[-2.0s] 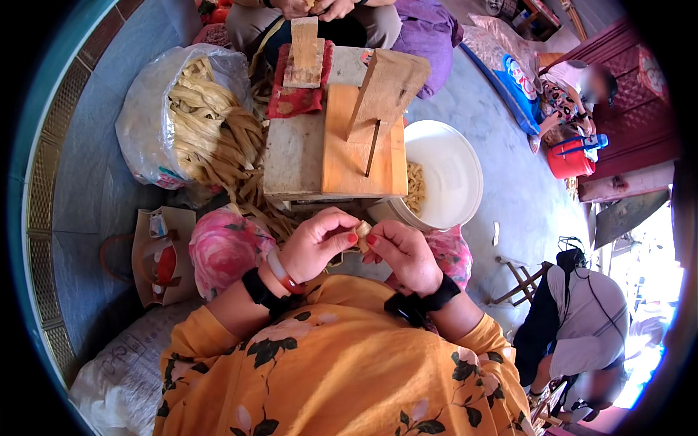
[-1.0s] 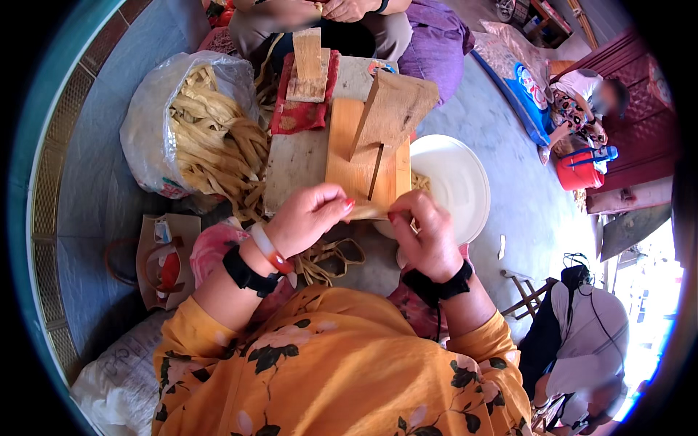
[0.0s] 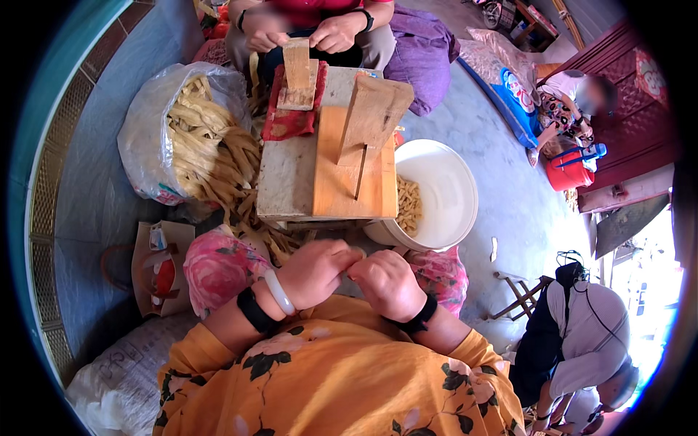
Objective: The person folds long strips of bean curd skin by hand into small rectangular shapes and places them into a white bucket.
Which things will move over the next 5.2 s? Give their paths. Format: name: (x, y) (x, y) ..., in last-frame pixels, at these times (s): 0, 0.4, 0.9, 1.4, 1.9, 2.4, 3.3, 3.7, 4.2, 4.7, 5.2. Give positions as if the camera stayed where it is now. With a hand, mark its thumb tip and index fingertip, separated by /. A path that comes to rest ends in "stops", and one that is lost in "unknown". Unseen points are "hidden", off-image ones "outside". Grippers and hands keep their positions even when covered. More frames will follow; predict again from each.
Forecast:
long bean curd skin strip: (351, 262) (358, 270) (345, 243) (338, 268) (338, 258) (354, 202) (354, 253) (355, 282) (363, 277) (349, 259) (327, 263)
left hand: (347, 266)/(360, 254) (350, 267)/(357, 252) (341, 251)/(345, 242) (336, 232)/(337, 230) (342, 234)/(339, 237) (334, 192)/(329, 204) (343, 257)/(361, 247) (353, 288)/(360, 279) (353, 274)/(362, 259) (349, 266)/(352, 255) (326, 232)/(327, 230)
right hand: (361, 278)/(351, 272) (361, 250)/(355, 247) (351, 260)/(355, 254) (347, 276)/(354, 269) (357, 272)/(361, 263) (383, 209)/(384, 203) (359, 293)/(346, 285) (366, 262)/(363, 259) (366, 253)/(361, 252) (367, 268)/(365, 260) (347, 282)/(357, 287)

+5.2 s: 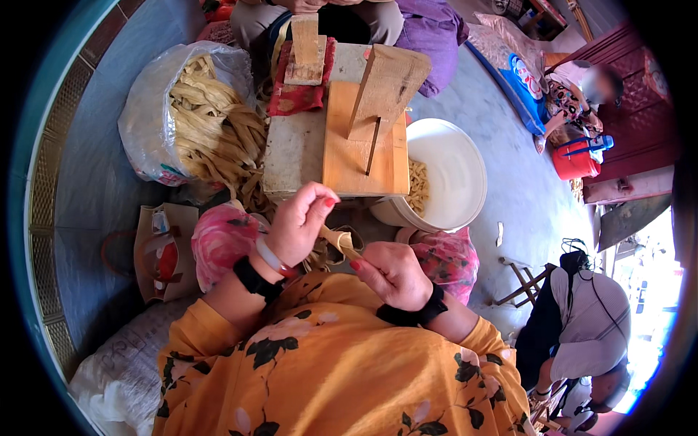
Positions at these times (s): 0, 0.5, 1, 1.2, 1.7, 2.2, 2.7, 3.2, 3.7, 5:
long bean curd skin strip: (339, 240) (354, 226) (347, 167) (361, 229) (371, 227) (366, 239) (360, 232) (347, 242) (352, 226) (369, 206)
left hand: (338, 208)/(339, 206) (343, 205)/(339, 208) (339, 161)/(332, 165) (363, 208)/(364, 214) (354, 245)/(370, 236) (357, 244)/(367, 229) (355, 237)/(359, 233) (337, 211)/(339, 209) (340, 209)/(337, 214) (349, 202)/(345, 205)
right hand: (359, 260)/(369, 265) (378, 235)/(382, 230) (419, 174)/(419, 160) (389, 226)/(383, 208) (364, 265)/(357, 253) (372, 241)/(364, 224) (372, 244)/(375, 237) (367, 258)/(376, 261) (380, 233)/(382, 226) (397, 217)/(391, 190)

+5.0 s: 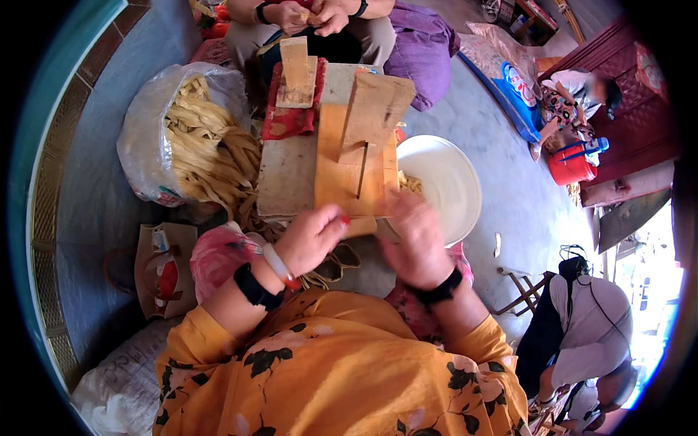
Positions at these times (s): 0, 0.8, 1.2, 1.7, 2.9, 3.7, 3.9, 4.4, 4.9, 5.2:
long bean curd skin strip: (360, 227) (353, 276) (360, 264) (357, 251) (338, 185) (324, 246) (352, 295) (358, 264) (347, 259) (357, 255)
left hand: (340, 223)/(337, 226) (356, 277)/(359, 269) (350, 263)/(356, 251) (349, 255)/(352, 250) (328, 178)/(320, 183) (350, 272)/(364, 261) (355, 292)/(361, 280) (348, 261)/(354, 252) (347, 268)/(351, 258) (344, 255)/(353, 247)
right hand: (388, 236)/(381, 211) (360, 260)/(364, 254) (365, 271)/(359, 246) (355, 271)/(360, 269) (397, 187)/(396, 181) (364, 284)/(357, 277) (364, 278)/(359, 272) (366, 271)/(366, 251) (361, 272)/(363, 266) (359, 273)/(366, 272)

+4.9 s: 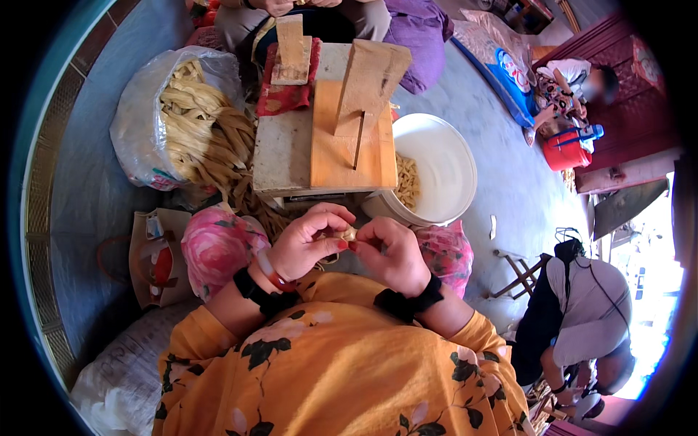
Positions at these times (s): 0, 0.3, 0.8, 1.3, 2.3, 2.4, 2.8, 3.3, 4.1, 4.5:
long bean curd skin strip: (346, 234) (356, 230) (337, 249) (356, 179) (344, 231) (342, 234) (359, 261) (363, 269) (343, 254) (348, 241)
left hand: (346, 243)/(350, 233) (343, 230)/(352, 222) (330, 211)/(335, 200) (342, 179)/(338, 181) (358, 244)/(355, 234) (354, 243)/(351, 235) (363, 267)/(368, 246) (369, 287)/(375, 269) (275, 249)/(280, 228) (208, 202)/(204, 195)
right hand: (360, 248)/(362, 241) (358, 248)/(365, 247) (352, 269)/(361, 262) (387, 187)/(385, 179) (371, 248)/(368, 239) (371, 254)/(367, 246) (377, 260)/(375, 247) (383, 280)/(378, 279) (360, 251)/(356, 246) (363, 229)/(360, 221)

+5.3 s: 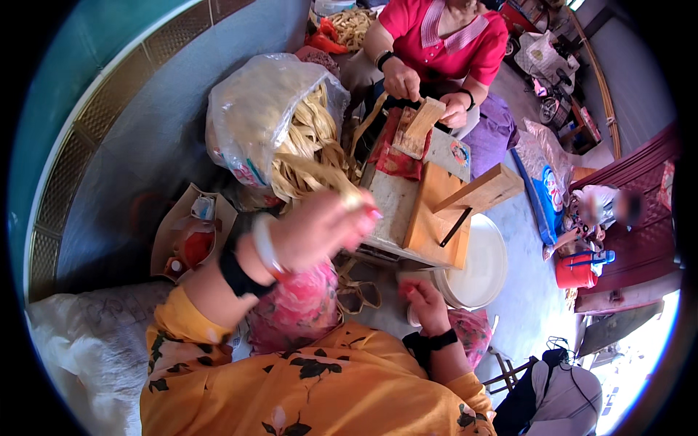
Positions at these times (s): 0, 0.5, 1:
long bean curd skin strip: (322, 177) (385, 296) (407, 317)
left hand: (367, 218)/(365, 231) (370, 236)/(380, 245) (391, 330)/(398, 322)
right hand: (407, 296)/(403, 284) (424, 342)/(416, 327) (410, 308)/(406, 286)

